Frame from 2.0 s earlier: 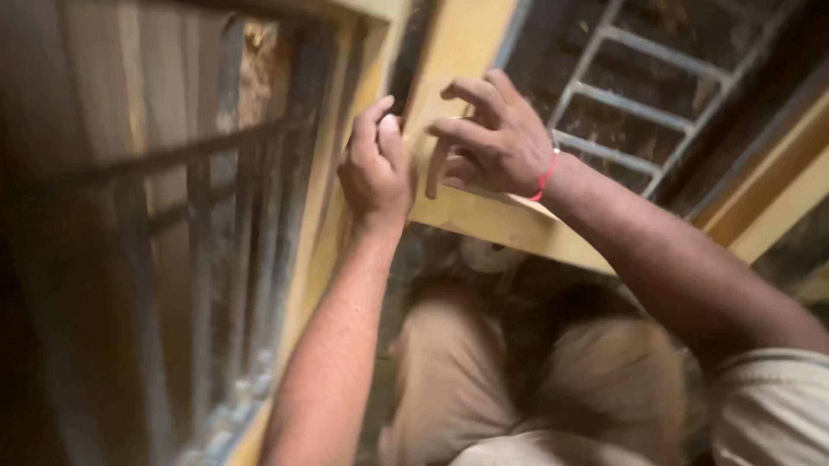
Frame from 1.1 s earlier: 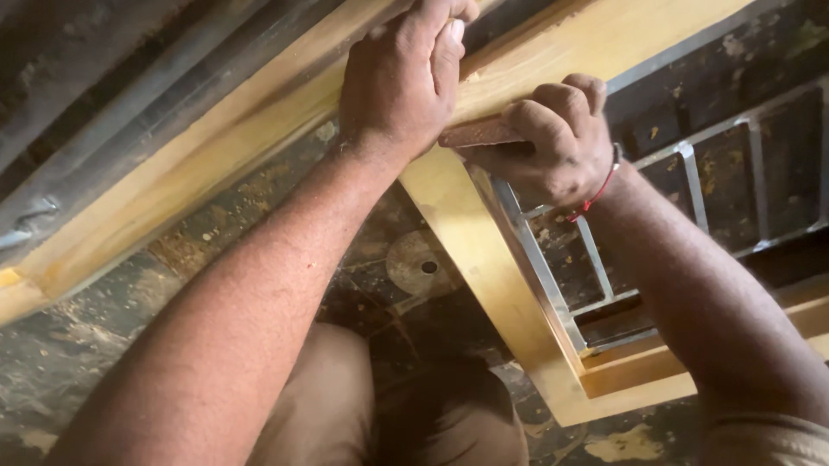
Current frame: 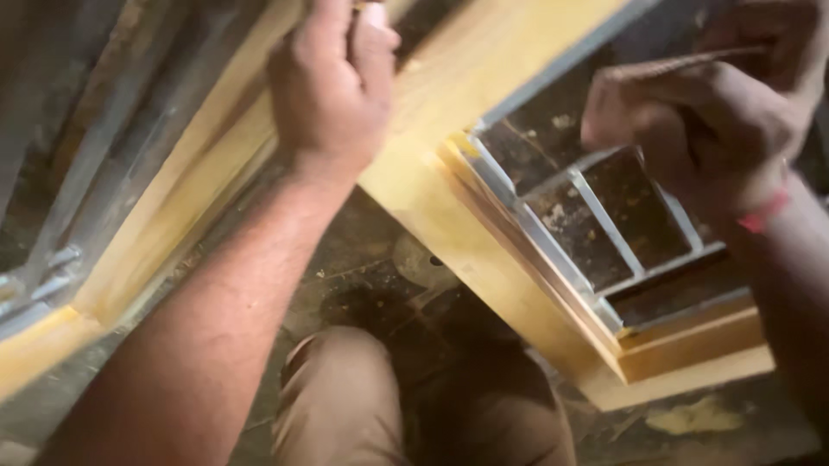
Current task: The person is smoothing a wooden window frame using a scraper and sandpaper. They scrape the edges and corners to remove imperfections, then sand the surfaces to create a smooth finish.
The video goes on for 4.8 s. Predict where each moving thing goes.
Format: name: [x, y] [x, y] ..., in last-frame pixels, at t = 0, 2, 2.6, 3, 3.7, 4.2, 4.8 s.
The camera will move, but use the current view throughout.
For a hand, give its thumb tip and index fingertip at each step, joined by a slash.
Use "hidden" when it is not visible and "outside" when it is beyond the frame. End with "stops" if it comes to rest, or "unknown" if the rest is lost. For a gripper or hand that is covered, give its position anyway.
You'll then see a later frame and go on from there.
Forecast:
small yellow wooden window frame with metal grille: [609, 181] outside outside [826, 133] [640, 211] [645, 201] [639, 211]
folded pink sandpaper: [654, 75] hidden hidden [441, 279] stops
wide metal scraper with wooden handle: hidden hidden hidden outside [566, 75] [554, 80] [535, 121]
left hand: [362, 0]/outside outside outside unknown

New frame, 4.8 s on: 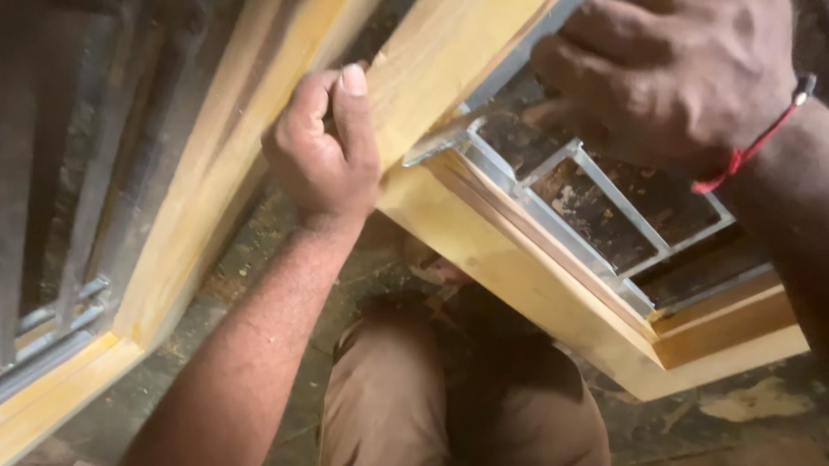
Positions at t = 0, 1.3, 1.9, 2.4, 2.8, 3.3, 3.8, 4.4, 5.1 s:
small yellow wooden window frame with metal grille: [628, 188] [631, 163] [633, 163] [622, 192] [624, 218] [618, 219] [617, 208] [611, 214] [602, 215]
wide metal scraper with wooden handle: [518, 110] [592, 222] [472, 207] [486, 192] [481, 172] [477, 169] [472, 171] [465, 175] [461, 175]
left hand: [351, 72]/[355, 90] [326, 85]/[332, 93] [326, 101]/[330, 94] [338, 91]/[344, 87] [355, 85]/[358, 80] [350, 84]/[355, 86] [346, 87]/[347, 91] [340, 86]/[342, 92] [331, 84]/[333, 107]
right hand: [561, 103]/[558, 64] [620, 253]/[597, 188] [490, 237]/[463, 184] [489, 204]/[505, 221] [470, 146]/[481, 191] [470, 139]/[480, 186] [468, 146]/[481, 193] [455, 159]/[469, 200] [441, 155]/[456, 194]

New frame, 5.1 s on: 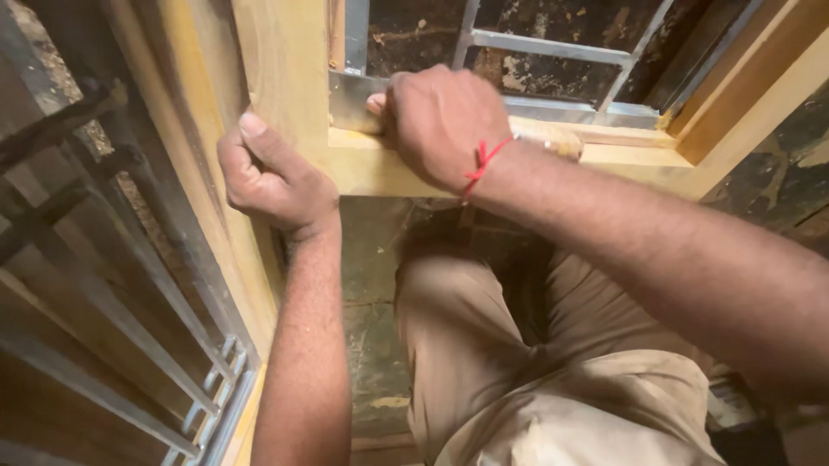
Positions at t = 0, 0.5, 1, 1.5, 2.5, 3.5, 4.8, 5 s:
small yellow wooden window frame with metal grille: [544, 58] [544, 63] [548, 59] [542, 58] [545, 57] [510, 66] [513, 61] [515, 42]
folded pink sandpaper: [446, 200] [446, 200] [446, 200] [446, 200] [446, 200] [446, 200] [395, 132] [411, 140]
wide metal scraper with wooden handle: [402, 110] [392, 105] [398, 110] [401, 99] [413, 95] [509, 199] hidden hidden
left hand: [247, 119]/[267, 130] [246, 115]/[267, 132] [245, 113]/[267, 127] [256, 110]/[272, 113] [251, 107]/[269, 118] [202, 96]/[211, 112] [238, 56]/[236, 56] [237, 56]/[238, 60]
right hand: [371, 107]/[410, 127] [367, 100]/[407, 116] [368, 103]/[410, 114] [369, 91]/[407, 105] [374, 85]/[414, 101] [463, 205]/[456, 199] [446, 186]/[400, 160] [417, 176]/[366, 158]

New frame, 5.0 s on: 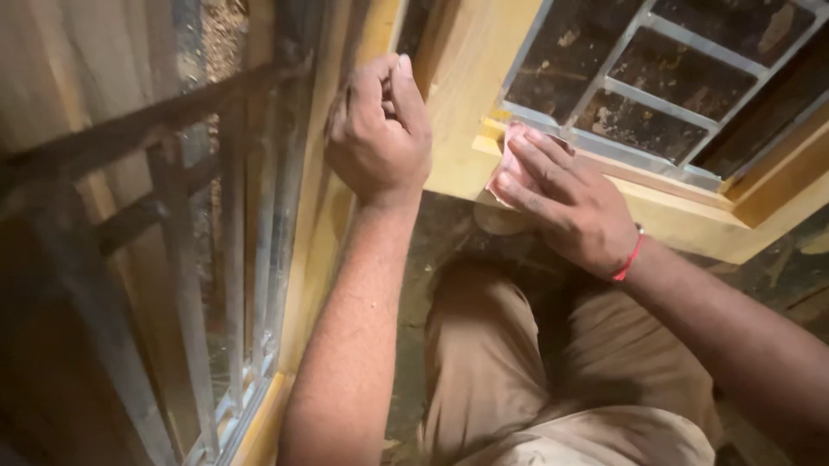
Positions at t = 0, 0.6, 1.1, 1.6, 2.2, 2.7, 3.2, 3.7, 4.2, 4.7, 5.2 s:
small yellow wooden window frame with metal grille: [661, 91] [680, 79] [672, 82] [671, 80] [669, 77] [659, 83] [664, 78] [632, 130] [638, 106] [668, 72] [664, 51]
folded pink sandpaper: [518, 162] [517, 175] [477, 173] [488, 178] [480, 176] [503, 184] [487, 167] [522, 263] [522, 263] [522, 263] hidden
wide metal scraper with wooden handle: hidden hidden hidden hidden hidden hidden hidden hidden [584, 263] [624, 281] [552, 184]
left hand: [400, 58]/[395, 62] [394, 68]/[388, 70] [381, 80]/[375, 81] [376, 86]/[371, 88] [372, 92]/[368, 92] [370, 98]/[365, 96] [370, 94]/[364, 97] [364, 80]/[359, 92] [347, 38]/[346, 75] [411, 31]/[394, 60] [423, 51]/[405, 58]
right hand: [504, 198]/[474, 170] [512, 219]/[483, 189] [508, 224]/[476, 196] [519, 214]/[480, 190] [519, 217]/[482, 193] [508, 214]/[482, 198] [519, 227]/[493, 206] [558, 318]/[535, 310] [601, 278]/[595, 259] [660, 319]/[633, 274] [595, 209]/[543, 178]

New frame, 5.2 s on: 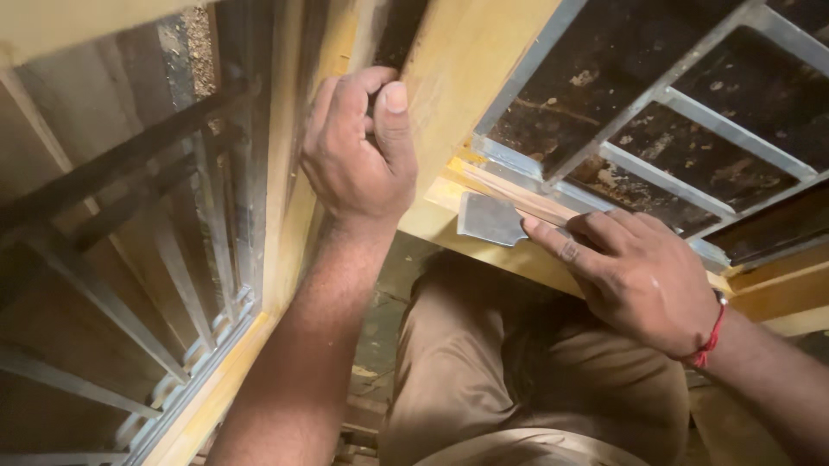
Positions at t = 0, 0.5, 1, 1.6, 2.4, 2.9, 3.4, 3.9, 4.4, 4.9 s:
small yellow wooden window frame with metal grille: [674, 142] [660, 122] [664, 129] [682, 126] [674, 167] [638, 169] [660, 190] [674, 177] [685, 160] [659, 146]
folded pink sandpaper: hidden hidden hidden hidden hidden [460, 178] [513, 179] [481, 158] [496, 185] [636, 265]
wide metal scraper with wooden handle: [534, 229] [516, 222] [511, 221] [517, 227] [530, 313] [541, 273] hidden hidden hidden hidden
left hand: [395, 84]/[387, 77] [406, 94]/[391, 75] [399, 89]/[388, 75] [399, 96]/[385, 72] [384, 68]/[381, 53] [397, 5]/[384, 27] [413, 16]/[404, 18] [410, 18]/[404, 26] [393, 17]/[388, 31] [355, 11]/[354, 32]
right hand: [574, 264]/[523, 223] [580, 265]/[508, 203] [566, 255]/[498, 200] [568, 257]/[504, 207] [547, 326]/[537, 300] [445, 235]/[456, 209] [511, 248]/[517, 249] [471, 218]/[462, 193] [461, 234]/[463, 213] [589, 296]/[611, 281]

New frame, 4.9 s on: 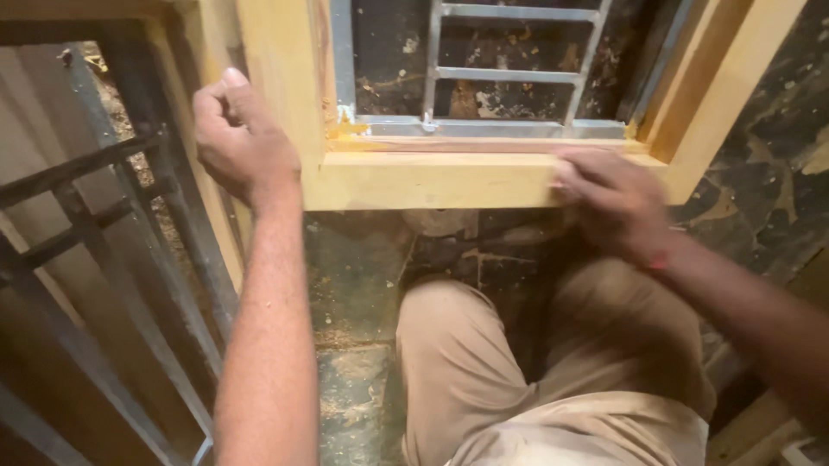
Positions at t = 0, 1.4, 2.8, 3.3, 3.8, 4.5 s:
small yellow wooden window frame with metal grille: [505, 71] [432, 69] hidden [426, 63] stops
folded pink sandpaper: [566, 177] [614, 202] [602, 173] [614, 187] [612, 173] [627, 179]
left hand: [231, 77]/[243, 99] [164, 96]/[160, 101] [601, 197]/[618, 155] [611, 203]/[630, 175] [599, 197]/[623, 164] [603, 192]/[628, 165]
right hand: [527, 207]/[536, 184] [626, 237]/[623, 217] unknown

